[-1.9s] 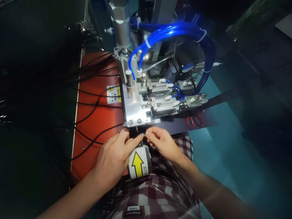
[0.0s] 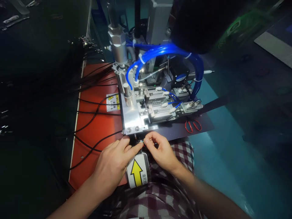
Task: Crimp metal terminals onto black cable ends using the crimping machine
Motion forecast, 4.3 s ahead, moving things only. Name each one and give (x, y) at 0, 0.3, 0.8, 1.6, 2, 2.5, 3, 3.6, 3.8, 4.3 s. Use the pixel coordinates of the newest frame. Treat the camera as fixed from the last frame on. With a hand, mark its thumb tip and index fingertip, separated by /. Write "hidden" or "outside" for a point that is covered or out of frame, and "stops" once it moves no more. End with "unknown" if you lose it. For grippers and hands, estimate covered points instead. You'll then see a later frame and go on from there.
right hand: (145, 139)/(147, 145) (144, 139)/(146, 144) (145, 139)/(147, 144) (145, 139)/(147, 145) (147, 142)/(147, 146) (145, 141)/(146, 145) (140, 139)/(140, 142) (141, 139)/(142, 143) (141, 140)/(142, 144) (147, 137)/(148, 145)

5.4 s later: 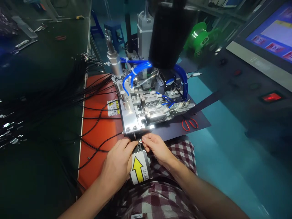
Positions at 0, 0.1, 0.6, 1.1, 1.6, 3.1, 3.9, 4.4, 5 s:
black cable with stripped wire ends: (97, 148) (97, 149) (100, 146) (99, 148) (99, 148) (104, 132) stops
left hand: (131, 149)/(138, 143) (131, 149)/(139, 142) (133, 151)/(139, 143) (129, 151)/(138, 143) (110, 167)/(118, 148) (146, 171)/(151, 164) (148, 157)/(147, 154) (139, 148)/(138, 153) (140, 150)/(142, 156)
right hand: (141, 136)/(144, 144) (141, 136)/(144, 144) (141, 136)/(144, 142) (141, 136)/(144, 143) (143, 136)/(144, 143) (153, 159)/(152, 162) (145, 158)/(148, 164) (143, 157)/(147, 164) (145, 160)/(146, 167)

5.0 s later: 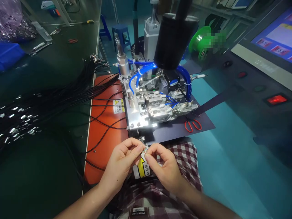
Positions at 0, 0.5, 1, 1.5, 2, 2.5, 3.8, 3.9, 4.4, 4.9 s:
black cable with stripped wire ends: (99, 168) (98, 167) (98, 167) (99, 168) (99, 168) (100, 160) (102, 158) stops
left hand: (143, 145)/(144, 151) (147, 148)/(146, 153) (149, 153)/(148, 154) (150, 156)/(146, 160) (148, 153)/(145, 157) (134, 143)/(140, 139) (134, 146)/(143, 138) stops
right hand: (147, 154)/(148, 161) (151, 144)/(151, 149) (148, 145)/(151, 153) (147, 147)/(150, 154) (148, 150)/(150, 156) (146, 135)/(148, 140) stops

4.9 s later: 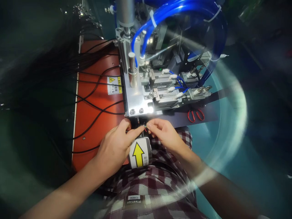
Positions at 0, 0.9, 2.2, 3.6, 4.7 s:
right hand: (146, 124)/(148, 129) (147, 124)/(149, 129) (147, 124)/(149, 129) (146, 124)/(147, 128) (153, 134)/(148, 127)

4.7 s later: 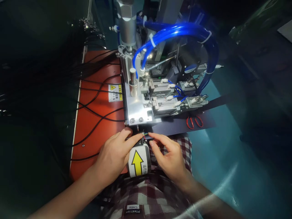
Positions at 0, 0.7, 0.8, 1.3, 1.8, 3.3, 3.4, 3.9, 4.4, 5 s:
black cable with stripped wire ends: (89, 157) (89, 157) (88, 157) (88, 157) (88, 158) (88, 158) (87, 158) (83, 158) stops
left hand: (132, 142)/(142, 134) (133, 141)/(142, 134) (133, 141)/(142, 134) (133, 141)/(142, 134) (133, 142)/(141, 135) (129, 140)/(136, 136) (129, 138)/(131, 138) (125, 139)/(136, 137) stops
right hand: (152, 142)/(148, 135) (153, 144)/(148, 135) (152, 144)/(147, 135) (152, 144)/(146, 136) (148, 136)/(148, 138) (144, 131)/(148, 138) (144, 131)/(147, 137) (146, 131)/(145, 132) (145, 130)/(147, 135) (149, 137)/(147, 143)

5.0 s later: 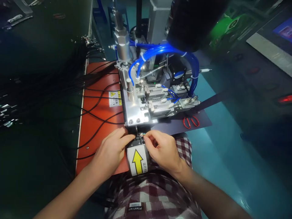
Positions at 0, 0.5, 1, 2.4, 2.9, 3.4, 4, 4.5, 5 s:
black cable with stripped wire ends: (89, 156) (90, 155) (90, 155) (96, 153) (98, 152) (91, 158) (87, 152) (79, 138) (79, 138)
left hand: (125, 139)/(135, 138) (125, 139)/(135, 138) (125, 139)/(134, 138) (131, 141)/(141, 134) (134, 144)/(142, 136) (122, 149)/(130, 138) (109, 159)/(114, 141) (108, 141)/(112, 126) (80, 199)/(90, 200)
right hand: (147, 136)/(146, 142) (144, 134)/(147, 139) (144, 131)/(146, 137) (144, 129)/(147, 136) (144, 128)/(146, 136) (143, 130)/(145, 136) (149, 128)/(146, 135) (157, 131)/(154, 138) (167, 136)/(164, 143)

